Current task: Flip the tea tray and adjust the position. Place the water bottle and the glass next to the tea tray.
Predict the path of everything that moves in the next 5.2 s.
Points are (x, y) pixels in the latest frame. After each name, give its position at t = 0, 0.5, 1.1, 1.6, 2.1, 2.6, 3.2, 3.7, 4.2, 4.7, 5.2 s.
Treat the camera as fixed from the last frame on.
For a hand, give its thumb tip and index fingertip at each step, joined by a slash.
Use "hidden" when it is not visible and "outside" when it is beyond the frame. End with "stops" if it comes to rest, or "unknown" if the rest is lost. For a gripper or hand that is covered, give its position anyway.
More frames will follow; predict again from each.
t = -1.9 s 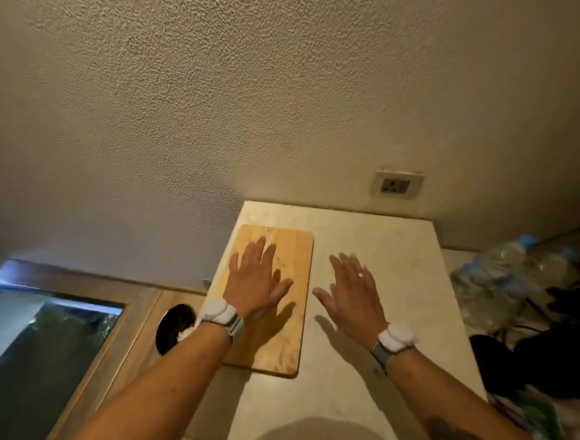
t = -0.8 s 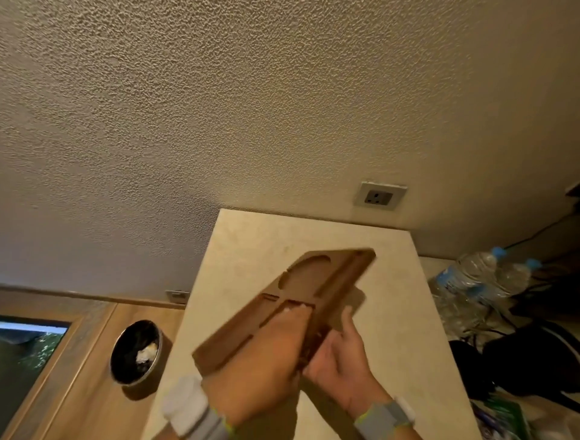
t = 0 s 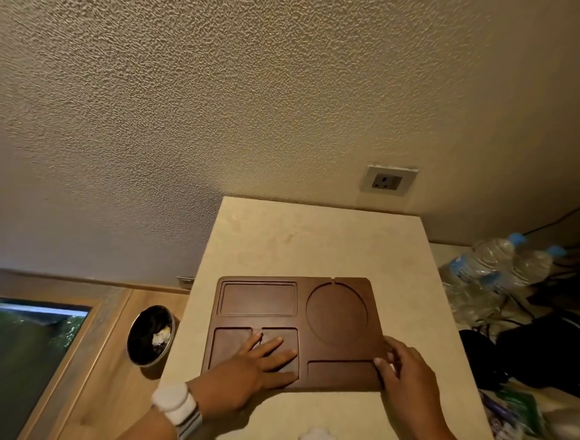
brown wooden tea tray: (295, 333) (341, 344) (357, 348) (350, 349) stops
blue-capped water bottle: (478, 259) (478, 259) (478, 259) (478, 259) (478, 259) (478, 259) (478, 259) (486, 260) (486, 224) (325, 179) (223, 205)
blue-capped water bottle: (518, 270) (518, 270) (518, 270) (518, 270) (518, 270) (518, 270) (518, 270) (516, 273) (549, 242) (384, 182) (262, 203)
left hand: (259, 385)/(299, 370) (320, 399)/(352, 385) (351, 414)/(380, 392) (358, 417)/(387, 400) (427, 360)/(436, 365) (443, 376)/(443, 361) (477, 340)/(487, 318) (521, 254)/(508, 234) (499, 196)/(501, 188) (349, 138)/(352, 127) (221, 167)/(225, 157)
right hand: (381, 361)/(385, 335) (432, 394)/(413, 356) (457, 404)/(440, 367) (459, 407)/(441, 371) (460, 395)/(447, 366) (471, 394)/(457, 368) (541, 326)/(549, 306) (537, 253)/(540, 248) (569, 216)/(576, 208) (403, 135)/(406, 132) (250, 156)/(254, 155)

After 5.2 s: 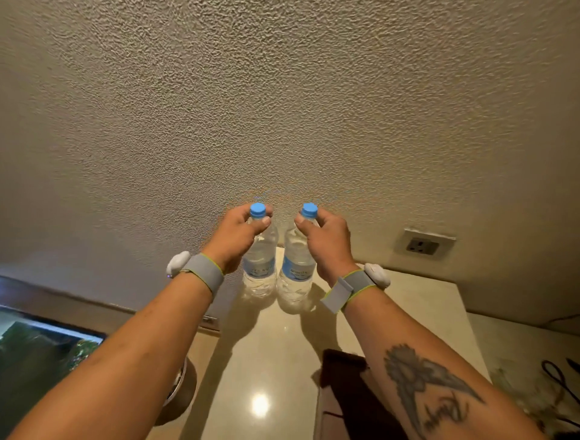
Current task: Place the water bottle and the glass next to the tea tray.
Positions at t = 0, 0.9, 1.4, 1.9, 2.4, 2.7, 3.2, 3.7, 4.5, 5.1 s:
clear drinking glass: (504, 383) (504, 383) (504, 383) (504, 383) (504, 383) (504, 383) (504, 383) (515, 379) (313, 318) (259, 331)
clear drinking glass: (539, 398) (539, 398) (539, 398) (539, 398) (539, 398) (539, 398) (539, 398) (537, 391) (407, 302) (304, 322)
left hand: (267, 224)/(272, 215) (274, 240)/(276, 226) (280, 244)/(273, 219) (271, 276)/(268, 273) (483, 376)/(502, 371) (519, 403)/(528, 380) (524, 402)/(526, 361) (524, 396)/(533, 359) (341, 341)/(310, 293) (268, 343)/(253, 300)
right hand: (296, 217)/(298, 215) (300, 226)/(308, 231) (300, 233)/(308, 225) (356, 257)/(354, 252) (502, 367)/(496, 358) (561, 419)/(555, 402) (547, 404)/(557, 376) (561, 402)/(555, 371) (405, 321)/(431, 274) (294, 331)/(309, 287)

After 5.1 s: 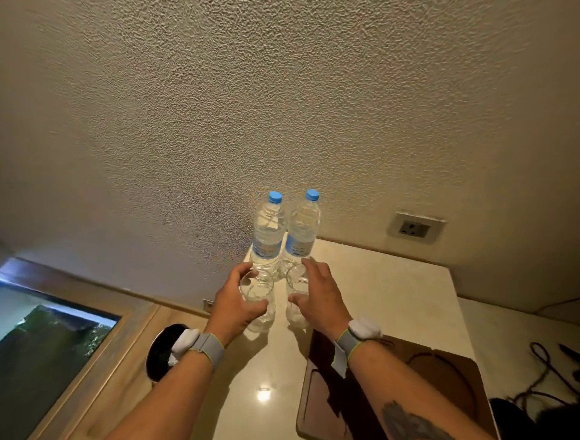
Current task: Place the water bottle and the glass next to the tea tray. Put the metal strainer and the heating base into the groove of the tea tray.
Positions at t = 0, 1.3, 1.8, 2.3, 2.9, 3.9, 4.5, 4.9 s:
clear drinking glass: (300, 293) (286, 294) stops
left hand: (265, 305)/(252, 267) outside/(354, 393) outside/(393, 370) outside/(391, 374) outside/(436, 389) outside outside outside
right hand: (289, 296)/(304, 259) outside/(416, 403) outside/(459, 408) (506, 434)/(504, 417) outside outside outside outside

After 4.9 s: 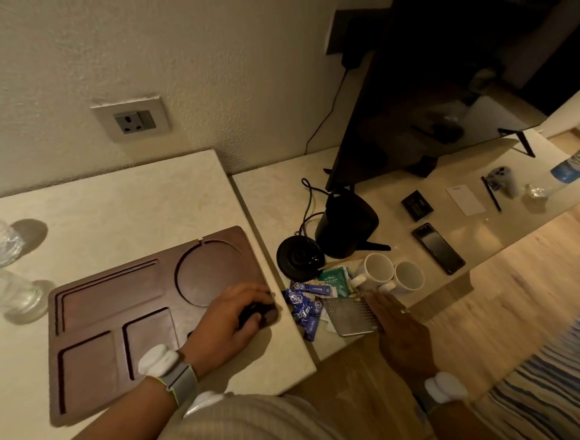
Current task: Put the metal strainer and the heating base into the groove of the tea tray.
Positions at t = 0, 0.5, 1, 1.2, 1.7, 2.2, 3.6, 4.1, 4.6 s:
perforated metal strainer plate: (353, 315) (155, 294) (102, 296) (106, 296) (108, 297) (110, 296) (104, 296) stops
left hand: (258, 314)/(272, 297) (121, 313)/(105, 274) (60, 334)/(44, 298) (61, 335)/(54, 310) (66, 333)/(56, 316) (66, 324)/(41, 312) (62, 327)/(45, 311) (124, 320)/(124, 299) (258, 298)/(273, 284)
right hand: (379, 321)/(370, 293) (186, 305)/(159, 262) (106, 319)/(97, 269) (110, 314)/(100, 271) (113, 310)/(99, 274) (129, 298)/(121, 260) (141, 330)/(156, 267) (184, 350)/(183, 299) (299, 272)/(299, 258)

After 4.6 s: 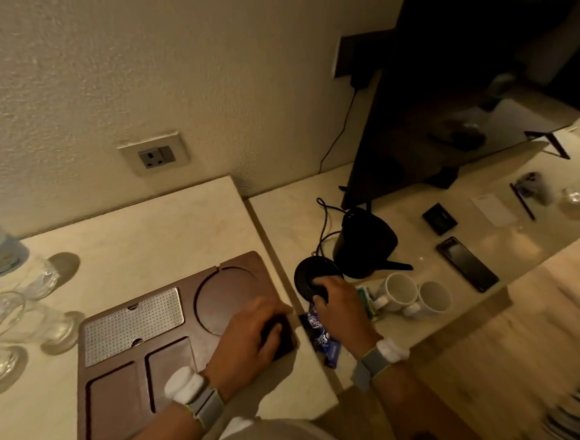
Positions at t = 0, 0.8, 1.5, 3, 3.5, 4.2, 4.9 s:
round black kettle heating base: (318, 279) (314, 274) (253, 235) (224, 298) stops
left hand: (277, 327)/(290, 313) (268, 315)/(283, 299) (208, 274)/(209, 263) (204, 276)/(193, 260) (204, 253)/(209, 265) (198, 263)/(200, 260) (214, 259)/(211, 251)
right hand: (319, 296)/(317, 282) (302, 298)/(303, 250) (234, 260)/(249, 195) (224, 336)/(215, 279) (220, 335)/(217, 278) stops

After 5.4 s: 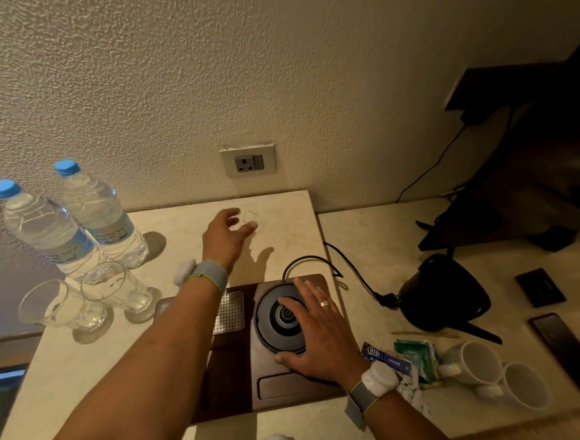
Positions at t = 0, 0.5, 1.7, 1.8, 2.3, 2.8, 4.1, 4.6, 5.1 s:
round black kettle heating base: (288, 317) (289, 315) (287, 312) (288, 315) (291, 316) (290, 319) (289, 316) (270, 310) (247, 303)
small wire twist tie: (249, 216) (237, 204) (237, 204) (237, 204) (237, 204) (237, 204) (250, 209) hidden hidden
left hand: (253, 227)/(239, 215) (280, 309)/(286, 286) (270, 363)/(274, 293) (270, 366)/(276, 297) (275, 364)/(278, 292) (254, 234)/(248, 213) (247, 217)/(244, 220) unknown
right hand: (275, 354)/(281, 295) (274, 351)/(287, 286) (292, 352)/(287, 290) (293, 354)/(287, 291) (293, 355)/(290, 292) (291, 358)/(289, 293) (293, 305)/(282, 313) unknown

